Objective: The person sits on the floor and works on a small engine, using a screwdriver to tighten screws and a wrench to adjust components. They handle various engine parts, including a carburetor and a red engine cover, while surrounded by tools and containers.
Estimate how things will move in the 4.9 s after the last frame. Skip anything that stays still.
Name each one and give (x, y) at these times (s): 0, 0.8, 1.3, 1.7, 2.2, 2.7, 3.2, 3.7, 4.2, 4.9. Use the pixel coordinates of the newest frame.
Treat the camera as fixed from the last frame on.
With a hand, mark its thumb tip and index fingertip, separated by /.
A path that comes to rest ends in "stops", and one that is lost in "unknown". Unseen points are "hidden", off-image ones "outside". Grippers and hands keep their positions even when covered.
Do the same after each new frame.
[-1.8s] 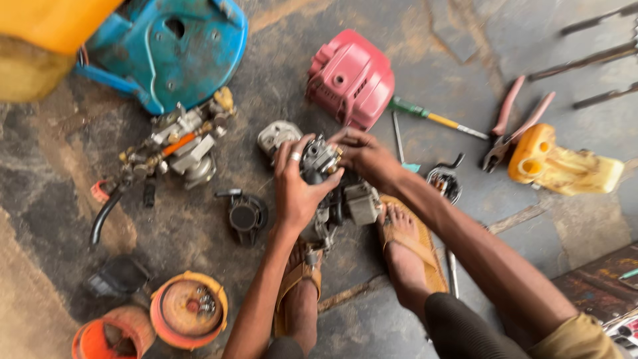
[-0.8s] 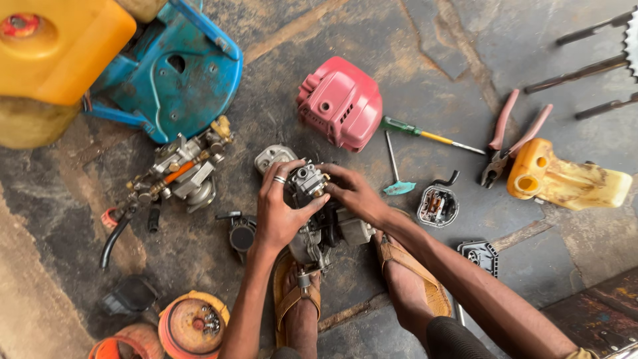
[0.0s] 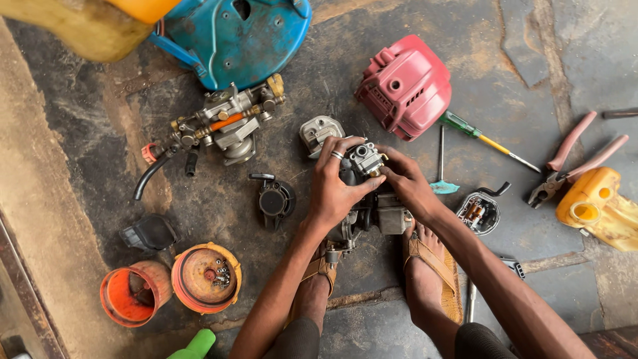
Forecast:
left hand: (380, 178)/(363, 141) (380, 179)/(363, 144) (382, 180)/(362, 142) (383, 179)/(364, 141) (382, 180)/(363, 140) (379, 181)/(364, 140) (380, 181)/(366, 141) (386, 182)/(363, 140) (391, 186)/(367, 144) (393, 182)/(370, 146)
right hand: (381, 168)/(370, 149) (384, 161)/(370, 149) (387, 157)/(370, 152) (394, 151)/(373, 150) (391, 151)/(373, 152) (422, 146)/(400, 153) (416, 160)/(406, 160) (351, 113)/(354, 75) (313, 117)/(316, 94) (460, 112)/(459, 113)

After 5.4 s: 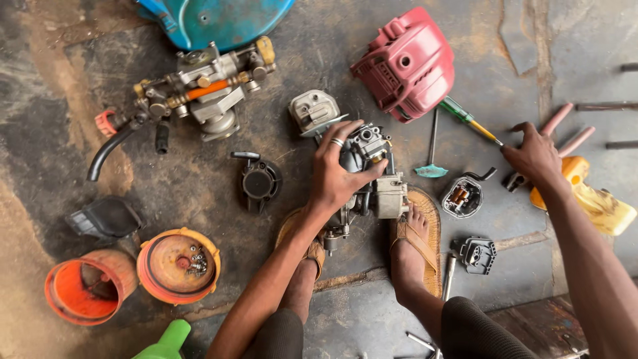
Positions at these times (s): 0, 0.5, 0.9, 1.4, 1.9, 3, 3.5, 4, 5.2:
green and yellow screwdriver: (475, 125) (476, 128) (507, 131) (409, 180) (412, 175) (508, 133) (486, 124) stops
black plastic air filter housing: (477, 254) (477, 254) (477, 254) (477, 254) (477, 254) (477, 254) (477, 254) (472, 274) (353, 147)
left hand: (383, 164)/(361, 123) (385, 167)/(362, 127) (385, 168)/(362, 127) (384, 172)/(360, 128) (387, 172)/(361, 134) (381, 173)/(358, 131) (377, 162)/(354, 128) (373, 161)/(350, 129) (342, 144)/(341, 124)
right hand: (507, 149)/(520, 129) (490, 144)/(494, 132) (511, 151)/(512, 143) (434, 184)/(434, 168) (438, 185)/(438, 172) (517, 154)/(519, 139) (493, 271)/(495, 231) (480, 277)/(479, 264) (386, 138)/(387, 114)

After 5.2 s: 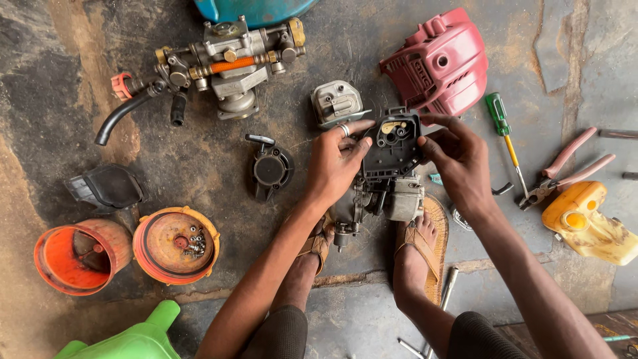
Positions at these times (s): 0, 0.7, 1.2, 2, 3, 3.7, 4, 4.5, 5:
black plastic air filter housing: (392, 145) (393, 142) (392, 141) (397, 145) (402, 132) (395, 114) (389, 115) (350, 77) (278, 194)
left hand: (370, 142)/(372, 121) (372, 136)/(374, 118) (372, 136)/(373, 119) (381, 130)/(382, 115) (437, 162)/(447, 105) (425, 145)/(444, 98) (426, 151)/(432, 85) (406, 119)/(392, 36) (317, 219)/(293, 171)
right hand: (417, 141)/(421, 117) (418, 137)/(420, 118) (416, 137)/(419, 116) (424, 145)/(417, 125) (420, 154)/(421, 128) (458, 193)/(450, 182) (461, 186)/(452, 175) (452, 188)/(445, 178) (491, 225)/(486, 216)

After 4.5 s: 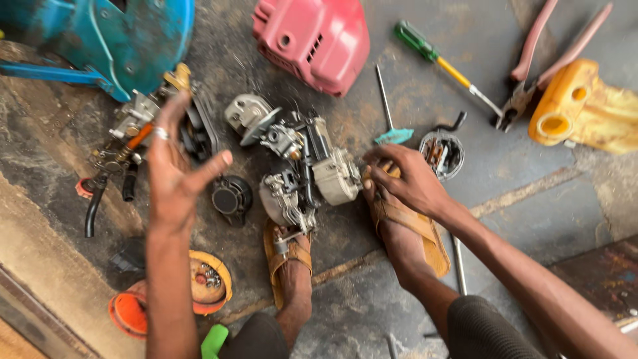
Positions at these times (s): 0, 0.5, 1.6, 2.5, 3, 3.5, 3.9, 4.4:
small metal engine with carburetor: (304, 172) (304, 172) (304, 172) (304, 172) (304, 172) (312, 188) (294, 196) (301, 192)
black plastic air filter housing: (197, 130) (240, 227) (261, 251) (254, 252) (250, 265) stops
metal valve cover with black hose: (441, 155) (441, 155) (441, 155) (439, 166) (432, 173) (425, 185) (407, 194) (407, 194)
left hand: (233, 158)/(183, 92) (255, 248)/(221, 215) (271, 266)/(239, 242) (264, 255)/(232, 237) (266, 246)/(249, 229) (306, 199)/(281, 175) (288, 212)/(294, 181) (297, 212)/(286, 184)
right hand: (372, 169)/(367, 158) (460, 178)/(460, 165) (495, 225)/(494, 208) (464, 137)/(466, 137) (468, 131)/(469, 131) (466, 137)/(467, 138) (474, 137)/(497, 120) (349, 211)/(356, 144)

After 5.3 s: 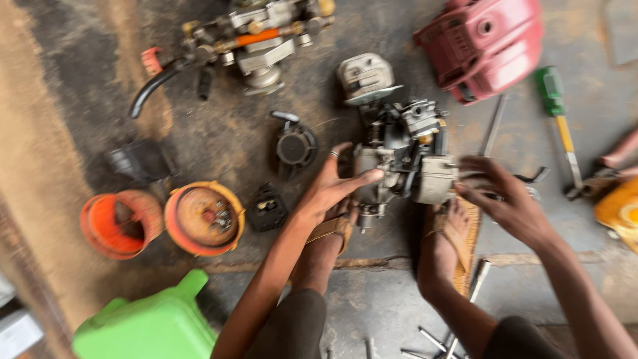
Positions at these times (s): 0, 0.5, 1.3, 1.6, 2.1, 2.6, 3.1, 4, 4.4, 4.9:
small metal engine with carburetor: (404, 160) (407, 167) (407, 167) (407, 167) (407, 167) (407, 167) (407, 167) (399, 163) (414, 167) (439, 180)
black plastic air filter housing: (267, 209) (263, 210) (268, 201) (358, 169) (425, 122) (422, 121) (394, 124) (272, 214) stops
left hand: (375, 178)/(350, 149) (278, 232)/(246, 191) (271, 212)/(261, 193) (357, 191)/(346, 160) (399, 124)/(401, 105) (399, 118)/(398, 101) (362, 124)/(365, 107) (391, 201)/(346, 151) (381, 215)/(348, 156) (391, 200)/(379, 134)
right hand: (464, 191)/(465, 163) (475, 206)/(480, 185) (465, 209)/(464, 188) (436, 193)/(439, 159) (452, 131)/(461, 103) (450, 127)/(454, 106) (456, 142)/(458, 115) (417, 164)/(429, 117) (421, 187)/(447, 119) (438, 231)/(523, 161)

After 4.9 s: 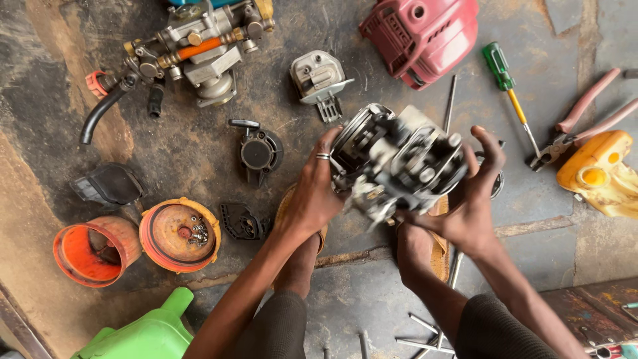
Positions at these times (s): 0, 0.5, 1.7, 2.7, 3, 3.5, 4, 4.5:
small metal engine with carburetor: (397, 165) (403, 187) (402, 196) stops
metal valve cover with black hose: (492, 179) (492, 179) (531, 185) outside outside outside outside outside
left hand: (359, 190)/(335, 127) (377, 189)/(358, 142) (318, 259)/(319, 188) outside outside outside outside outside
right hand: (404, 215)/(473, 134) (409, 238)/(454, 173) (505, 215)/(545, 150) outside outside outside outside outside

